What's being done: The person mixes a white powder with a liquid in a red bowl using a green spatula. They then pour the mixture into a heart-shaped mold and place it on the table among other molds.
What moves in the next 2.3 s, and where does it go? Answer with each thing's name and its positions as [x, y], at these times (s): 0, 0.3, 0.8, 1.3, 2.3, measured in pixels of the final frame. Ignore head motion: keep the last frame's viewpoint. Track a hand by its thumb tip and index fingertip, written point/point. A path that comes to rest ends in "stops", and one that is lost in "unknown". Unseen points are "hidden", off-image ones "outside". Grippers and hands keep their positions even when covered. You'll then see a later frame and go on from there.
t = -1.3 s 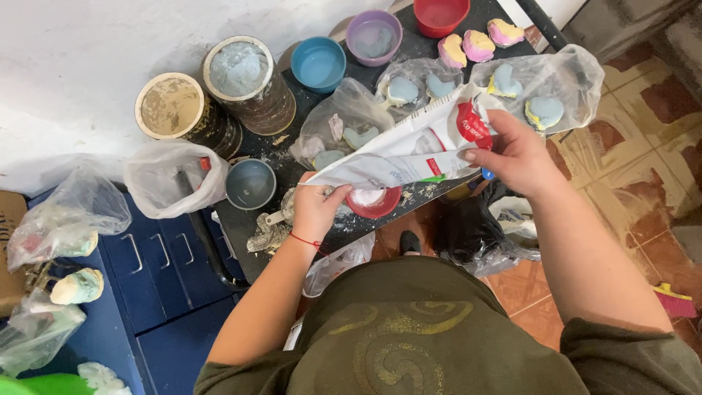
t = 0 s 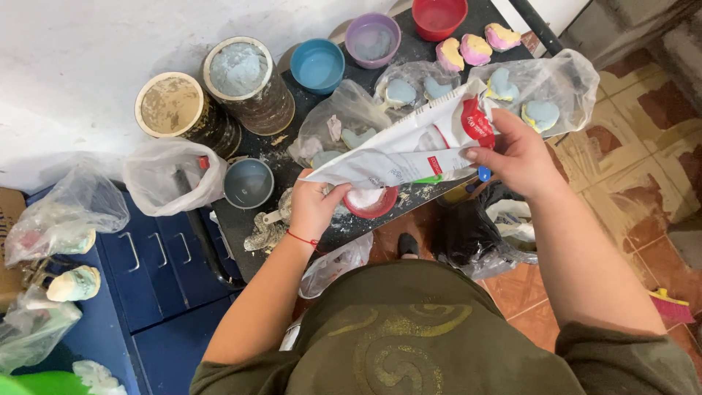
white and red powder bag: [417, 143] [417, 141] [451, 170] [489, 150] [266, 240]
left hand: [349, 182]/[342, 181] [351, 180]/[342, 179] [371, 161]/[363, 155] [402, 128]/[400, 98] [204, 282]/[194, 269]
right hand: [471, 150]/[471, 121] [469, 151]/[471, 122] [465, 208]/[470, 188] [457, 224]/[457, 208] [305, 293]/[310, 281]

